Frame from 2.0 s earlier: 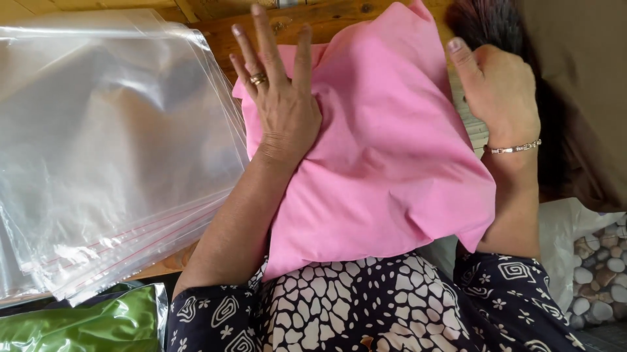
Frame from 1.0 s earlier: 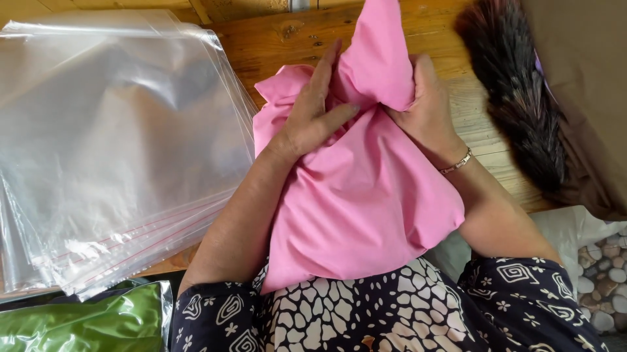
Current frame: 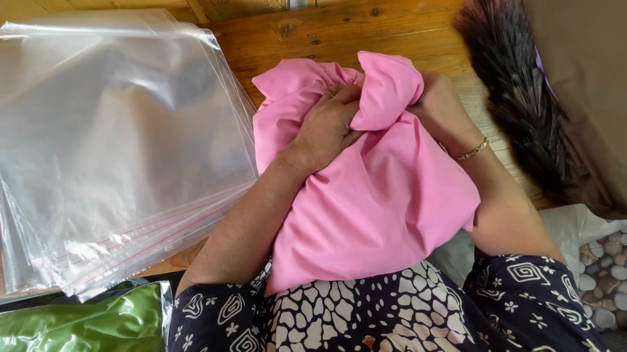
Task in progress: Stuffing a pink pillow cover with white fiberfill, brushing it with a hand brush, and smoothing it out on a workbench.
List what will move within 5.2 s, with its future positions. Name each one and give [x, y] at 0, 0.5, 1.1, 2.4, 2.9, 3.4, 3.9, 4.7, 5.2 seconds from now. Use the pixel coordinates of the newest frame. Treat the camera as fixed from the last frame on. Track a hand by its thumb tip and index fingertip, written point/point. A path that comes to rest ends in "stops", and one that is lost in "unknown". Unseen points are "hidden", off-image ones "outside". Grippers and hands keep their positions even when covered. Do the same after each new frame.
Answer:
pink pillow: [364, 178] [366, 176] [363, 176] [380, 159] [361, 183] [359, 135] [355, 125] [386, 124] [380, 112]
dark feather duster: [517, 95] [517, 95] [517, 95] [517, 95] [517, 95] [517, 95] [517, 95] outside [393, 225]
left hand: [374, 129]/[375, 105] [363, 110]/[360, 81] [359, 90]/[359, 68] [386, 113]/[361, 55] [345, 111]/[324, 78] [328, 69]/[259, 28] [374, 94]/[322, 40] [392, 215]/[414, 185] [334, 200]/[335, 176]
right hand: [388, 116]/[389, 106] [373, 118]/[375, 111] [374, 117]/[376, 111] [452, 35]/[457, 43] [348, 110]/[361, 74] [442, 102]/[440, 93] [530, 79]/[573, 59] [593, 138]/[606, 106] [440, 208]/[420, 199]

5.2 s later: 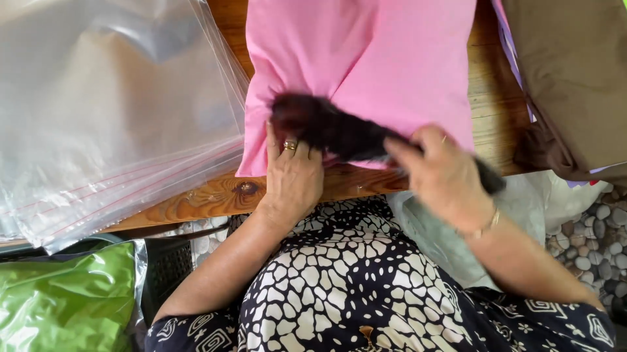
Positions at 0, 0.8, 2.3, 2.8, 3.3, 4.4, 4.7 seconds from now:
pink pillow: [361, 68] [370, 86] [370, 97] [371, 107] [346, 110] [352, 114] [343, 107]
dark feather duster: [367, 139] [327, 159] [363, 105] [481, 51] [495, 12] outside [363, 14]
left hand: [315, 158]/[316, 135] [338, 169]/[304, 136] [353, 56]/[336, 5] [328, 51]/[288, 4] [342, 49]/[362, 24] [398, 57]/[390, 24] [392, 59]/[382, 45]
right hand: [416, 157]/[397, 151] [413, 154]/[392, 141] [410, 121]/[399, 97] [474, 96]/[478, 93] [490, 49]/[497, 29] [466, 44]/[471, 44] [400, 45]/[393, 24]

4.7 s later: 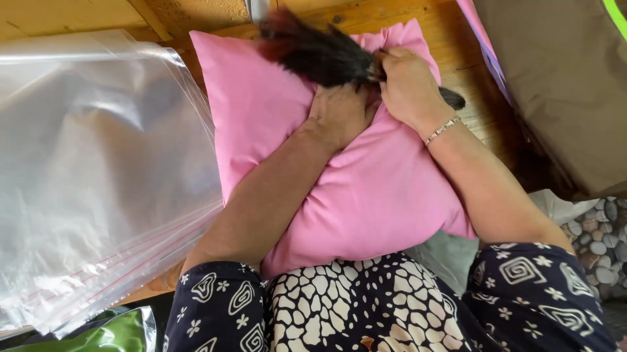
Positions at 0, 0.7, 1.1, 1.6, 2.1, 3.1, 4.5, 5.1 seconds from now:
pink pillow: [333, 147] [331, 151] [328, 148] [331, 153] [346, 126] [353, 156] [350, 148] [353, 149]
dark feather duster: [343, 61] [340, 59] [340, 62] [361, 69] [493, 47] [362, 131] [397, 101] [418, 109]
left hand: [378, 97]/[366, 81] [371, 96]/[357, 70] [368, 97]/[366, 80] [344, 94]/[311, 69] [285, 37]/[273, 38] [374, 182]/[344, 143] [376, 181]/[351, 145] [292, 133]/[287, 127]
right hand: [384, 83]/[375, 62] [379, 84]/[375, 77] [378, 92]/[370, 63] [398, 99]/[404, 50] [513, 86]/[515, 63] [417, 156]/[391, 125] [438, 140]/[422, 114] [449, 141]/[460, 121]

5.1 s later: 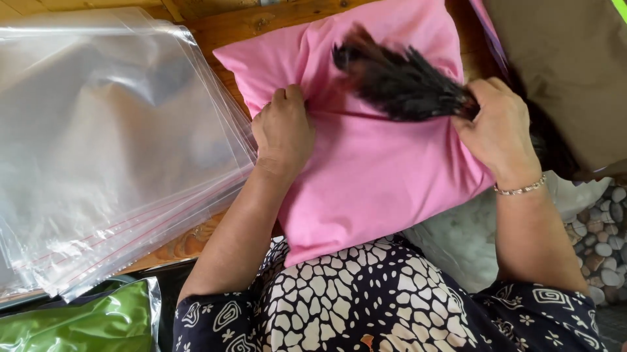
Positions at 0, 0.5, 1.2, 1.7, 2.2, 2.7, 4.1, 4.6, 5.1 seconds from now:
pink pillow: [358, 127] [351, 106] [359, 101] [357, 103] [355, 103] [359, 103] [367, 98] [355, 120] [370, 123]
dark feather duster: [421, 88] [441, 64] [467, 32] [432, 55] [431, 91] [361, 112] hidden [366, 52] [444, 54]
left hand: [299, 111]/[293, 105] [358, 159]/[338, 165] [351, 148]/[331, 107] [347, 152]/[330, 108] [346, 151]/[329, 106] [342, 145]/[330, 106] [410, 167]/[417, 173] [321, 145]/[290, 115] [335, 142]/[328, 112]

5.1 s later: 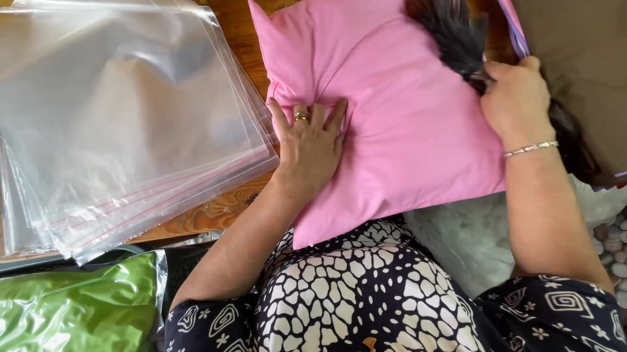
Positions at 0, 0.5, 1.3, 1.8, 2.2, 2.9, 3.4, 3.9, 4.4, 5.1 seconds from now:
pink pillow: [382, 112] [381, 108] [360, 109] [366, 109] [365, 104] [364, 108] stops
dark feather duster: [462, 47] [469, 60] [500, 51] stops
left hand: [346, 129]/[341, 100] [357, 116]/[336, 114] [375, 119]/[363, 72] [367, 88]/[334, 47] [353, 61]/[341, 27] [351, 62]/[326, 27] [352, 65]/[326, 27] [355, 64]/[328, 25] [361, 66]/[334, 23] [364, 65]/[336, 21]
right hand: [492, 93]/[477, 73] [483, 111]/[474, 86] [379, 26]/outside [355, 49]/[368, 13] [357, 45]/[367, 13] [370, 31]/outside [422, 8]/[448, 9] [422, 28]/[445, 6] [435, 22]/[432, 2] [421, 40]/[419, 24]

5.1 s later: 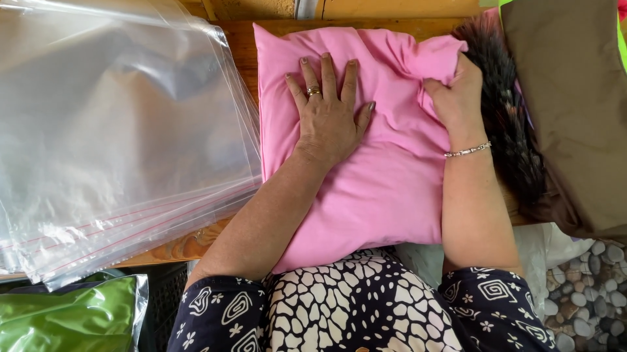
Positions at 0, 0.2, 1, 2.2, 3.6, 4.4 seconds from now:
pink pillow: [364, 142] [370, 142] [387, 127] [391, 114] [390, 117] [381, 118]
left hand: [374, 104]/[352, 59] [382, 111]/[355, 64] [359, 141]/[328, 74] [378, 133]/[384, 96] [334, 185]/[339, 178] [359, 163]/[352, 120]
right hand: [429, 84]/[429, 69] [443, 62]/[447, 52] [496, 41]/[511, 25] [381, 175]/[385, 174] [411, 179]/[414, 186] [426, 156]/[453, 128]

